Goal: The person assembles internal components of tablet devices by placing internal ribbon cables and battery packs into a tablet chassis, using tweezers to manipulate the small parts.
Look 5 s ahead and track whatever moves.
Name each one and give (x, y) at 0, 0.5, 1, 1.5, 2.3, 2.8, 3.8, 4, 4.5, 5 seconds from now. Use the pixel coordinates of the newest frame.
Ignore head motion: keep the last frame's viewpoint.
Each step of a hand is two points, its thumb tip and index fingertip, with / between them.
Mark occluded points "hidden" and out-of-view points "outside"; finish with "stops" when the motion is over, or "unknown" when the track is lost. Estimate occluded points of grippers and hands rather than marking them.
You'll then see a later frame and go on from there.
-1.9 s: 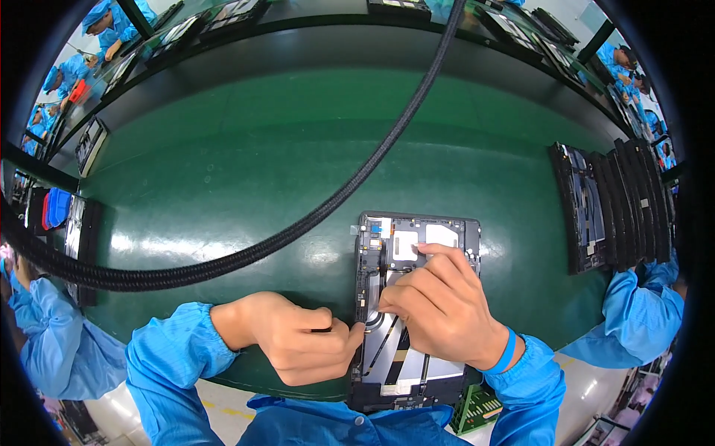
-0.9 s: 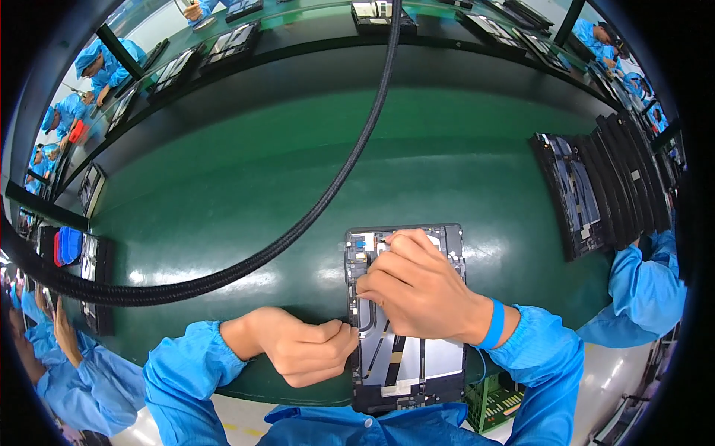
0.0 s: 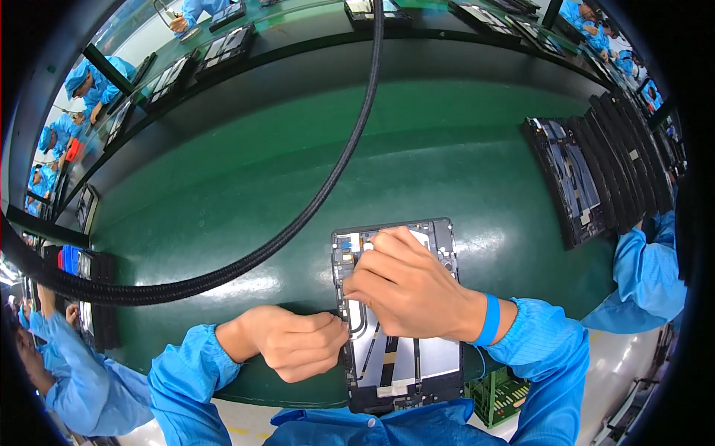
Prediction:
open tablet chassis on black tray: (399, 313) (398, 314) (394, 318) (396, 321) (300, 146) (236, 114) (209, 130) stops
open tablet chassis on black tray: (566, 180) (566, 180) (566, 180) (566, 180) (555, 167) (560, 163) (368, 343) (379, 343) (387, 338) (406, 327)
left hand: (331, 343)/(325, 334) (328, 310)/(321, 300) (328, 319)/(332, 300) (330, 328)/(321, 305) (315, 219)/(344, 201) (268, 170)/(274, 153) (315, 320)/(303, 269) (323, 319)/(317, 265) (313, 324)/(330, 317) (339, 331)/(351, 321)
right hand: (361, 296)/(355, 291) (358, 284)/(357, 279) (367, 275)/(368, 273) (359, 268)/(345, 244) (530, 201)/(565, 156) (560, 205)/(579, 150) (364, 265)/(340, 229) (366, 266)/(359, 242) (378, 291)/(378, 279) (397, 277)/(402, 269)

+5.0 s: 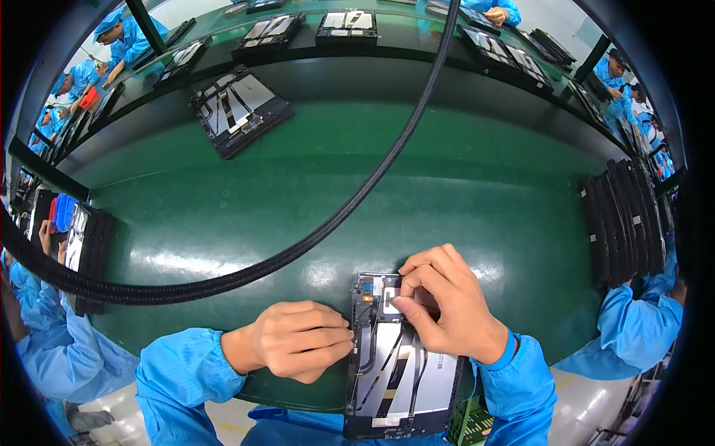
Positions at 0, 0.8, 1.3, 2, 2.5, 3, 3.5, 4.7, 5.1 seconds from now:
open tablet chassis on black tray: (403, 355) (434, 345) (450, 339) (468, 333) (477, 327) (487, 324) (504, 327) (528, 322) (526, 320)
left hand: (332, 346)/(347, 339) (368, 349)/(375, 339) (391, 339)/(394, 330) (412, 334)/(419, 324) (419, 334)/(434, 321) (427, 335)/(447, 326) (445, 337)/(458, 328) (519, 338)/(534, 324) (513, 334)/(529, 317)
right hand: (402, 304)/(409, 297) (422, 300)/(432, 293) (448, 321)/(454, 313) (463, 317)/(471, 310) (474, 315)/(481, 307) (486, 317)/(490, 311) (507, 312)/(512, 307) (549, 299)/(550, 294) (548, 299)/(548, 295)

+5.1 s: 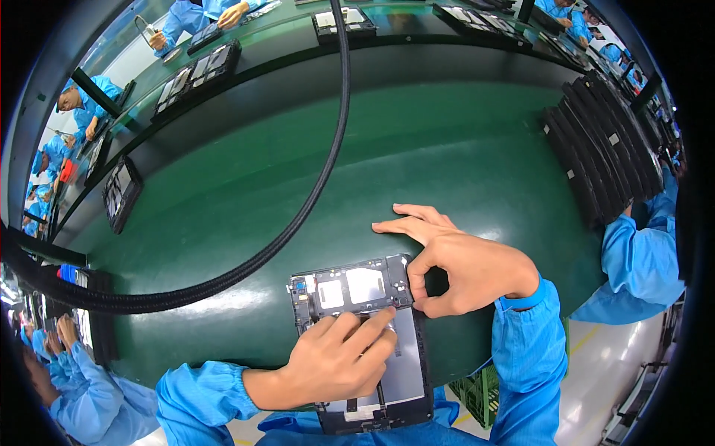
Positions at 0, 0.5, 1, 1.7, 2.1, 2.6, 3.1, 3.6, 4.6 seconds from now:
left hand: (368, 354)/(383, 334) (379, 359)/(397, 331) (380, 353)/(390, 325) (375, 353)/(383, 325) (378, 346)/(386, 325) (378, 344)/(373, 334) (376, 348)/(371, 337) (377, 341)/(376, 331) (308, 401)/(302, 391)
right hand: (428, 306)/(427, 301) (425, 300)/(424, 291) (394, 285)/(398, 277) (378, 286)/(379, 273) (378, 283)/(375, 271) (408, 298)/(355, 231) (410, 300)/(357, 249) (404, 291)/(357, 251) (334, 362)/(331, 355)

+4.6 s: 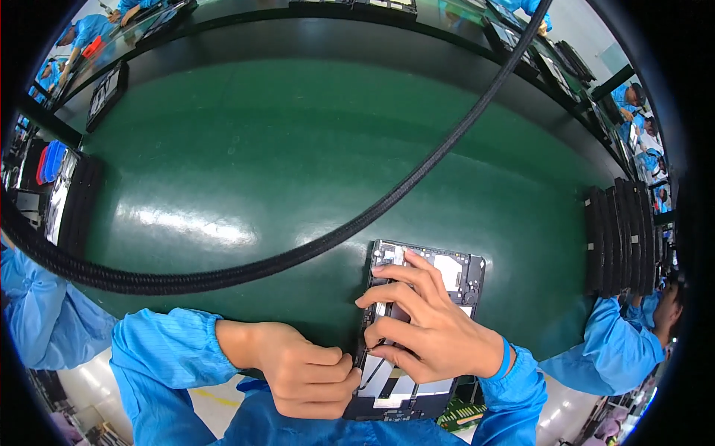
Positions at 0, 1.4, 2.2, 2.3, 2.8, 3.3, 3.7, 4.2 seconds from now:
left hand: (341, 392)/(337, 381) (332, 388)/(330, 374) (331, 384)/(331, 372) (329, 386)/(329, 374) (330, 367)/(330, 350) (331, 368)/(331, 348) (327, 359)/(328, 343) (331, 352)/(333, 335)
right hand: (379, 353)/(382, 346) (402, 345)/(401, 344) (400, 324)/(388, 316) (398, 326)/(386, 317) (396, 331)/(389, 322) (393, 329)/(389, 319) (390, 326)/(389, 316) (374, 313)/(380, 309)

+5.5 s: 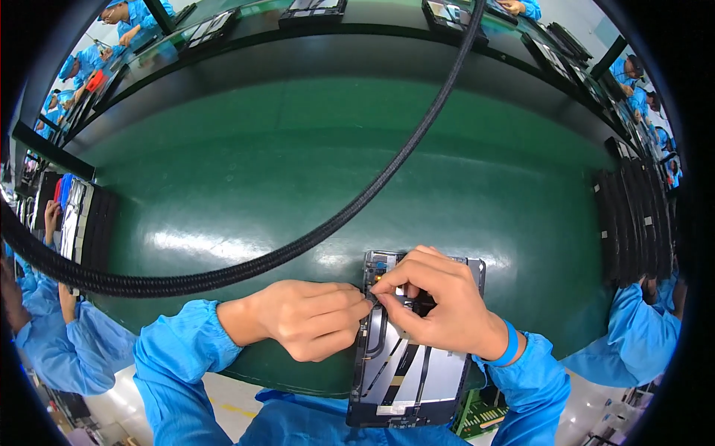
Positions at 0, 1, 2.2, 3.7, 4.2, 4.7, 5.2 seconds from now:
open tablet chassis on black tray: (417, 339) (376, 248) (284, 77) (208, 89) stops
open tablet chassis on black tray: hidden hidden (661, 216) (358, 315) (346, 334) (367, 338) (376, 327)
left hand: (342, 325)/(344, 315) (352, 350)/(392, 343) (304, 139)/(308, 107) (284, 280)/(296, 214) (292, 286)/(337, 222) (303, 309)/(365, 245) (316, 303)/(380, 236)
right hand: (389, 299)/(381, 291) (530, 197)/(552, 172) (657, 252)/(672, 242) (357, 423)/(401, 375) (354, 272)/(354, 255) (365, 286)/(372, 271) (378, 278)/(384, 269)

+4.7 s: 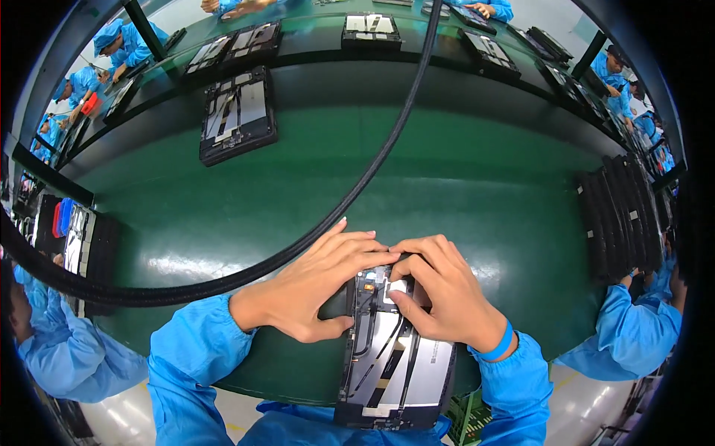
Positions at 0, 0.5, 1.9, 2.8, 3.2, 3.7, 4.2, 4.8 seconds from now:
open tablet chassis on black tray: (400, 342) (407, 332) (444, 323) (458, 314) (469, 310) (473, 312) (470, 313) (467, 314)
left hand: (337, 322)/(395, 259) (349, 315)/(407, 251) (386, 309)/(448, 255) (401, 317)/(428, 302) (418, 326)/(430, 315) (440, 317)/(449, 312) (480, 361)/(503, 341) (471, 342)/(491, 318)
right hand: (395, 296)/(403, 282) (405, 289)/(411, 280) (444, 308)/(450, 298) (459, 305)/(463, 299) (477, 304)/(479, 297) (496, 294)/(493, 291) (513, 293)/(510, 291) (511, 297)/(510, 294)

